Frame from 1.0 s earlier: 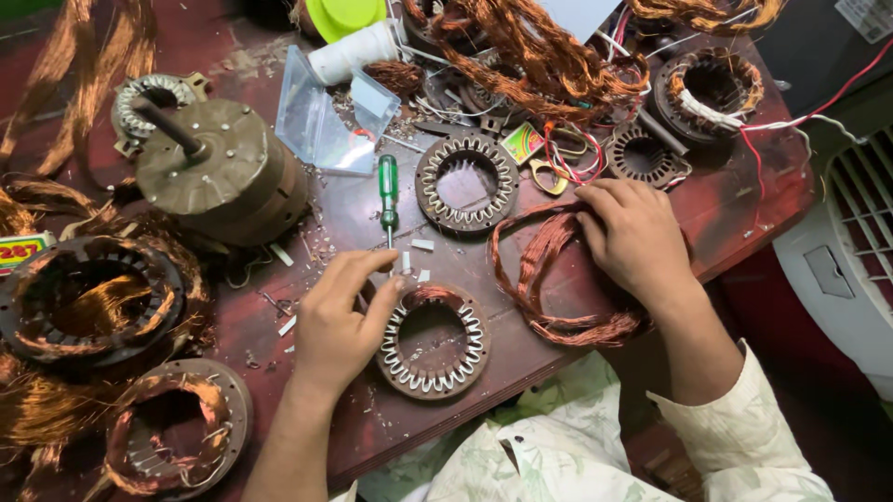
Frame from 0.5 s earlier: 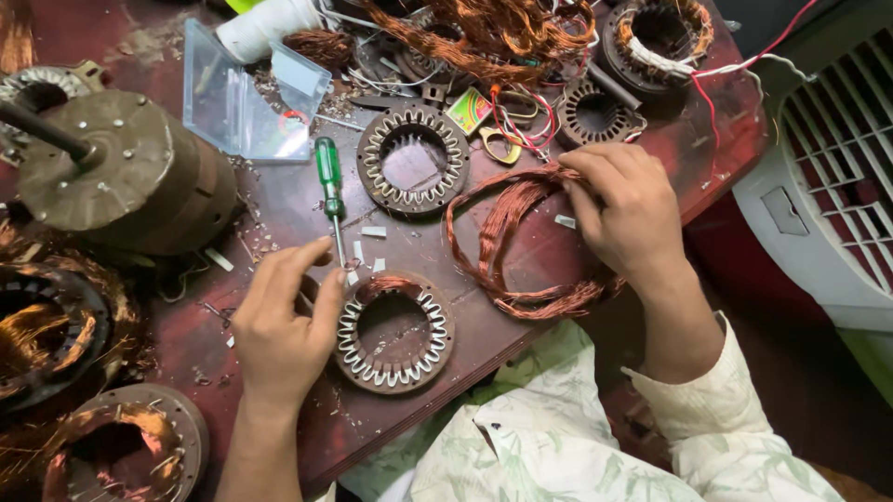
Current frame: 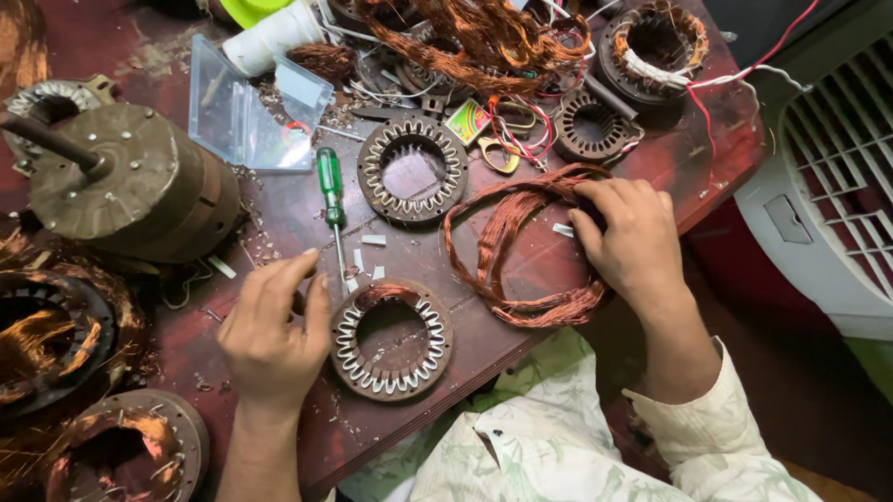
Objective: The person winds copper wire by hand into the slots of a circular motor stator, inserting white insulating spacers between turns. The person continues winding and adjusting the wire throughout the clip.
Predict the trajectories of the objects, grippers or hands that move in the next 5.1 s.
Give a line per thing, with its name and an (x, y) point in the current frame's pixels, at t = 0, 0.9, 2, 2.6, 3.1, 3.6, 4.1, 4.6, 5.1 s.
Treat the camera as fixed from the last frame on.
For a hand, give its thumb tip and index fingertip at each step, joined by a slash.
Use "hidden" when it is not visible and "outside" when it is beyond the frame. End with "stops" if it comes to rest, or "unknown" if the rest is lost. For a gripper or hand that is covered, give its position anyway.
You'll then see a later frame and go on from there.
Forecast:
copper wire coil: (530, 243) (550, 224) (531, 299) (513, 306) (487, 284) (484, 284) (500, 288) (514, 361) (551, 354)
left hand: (319, 278)/(308, 256) (299, 279)/(291, 265) (428, 428)/(354, 372) (440, 452)/(404, 411) (468, 413)/(456, 378) (472, 407)/(450, 368) (458, 433)/(464, 370) (438, 426)/(468, 433) (451, 434)/(478, 456)
right hand: (574, 213)/(582, 187) (619, 196)/(636, 182) (675, 301)/(655, 278) (659, 291)/(628, 288) (589, 256)/(563, 241) (575, 263)/(553, 246) (610, 290)/(595, 264) (549, 372)/(577, 269) (597, 260)/(590, 250)

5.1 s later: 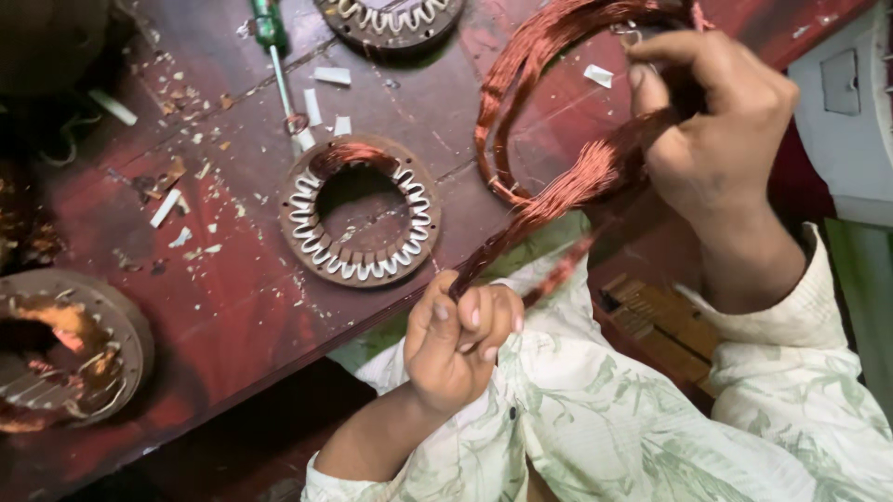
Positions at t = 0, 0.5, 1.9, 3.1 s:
copper wire coil: (572, 209) (607, 166) (558, 226) (579, 219)
left hand: (434, 300)/(465, 323) (449, 307)/(495, 306) (378, 282)/(412, 297) (518, 326)/(497, 268)
right hand: (660, 76)/(655, 59) (721, 49)/(710, 36) (618, 237)/(616, 216) (611, 307)/(620, 263)

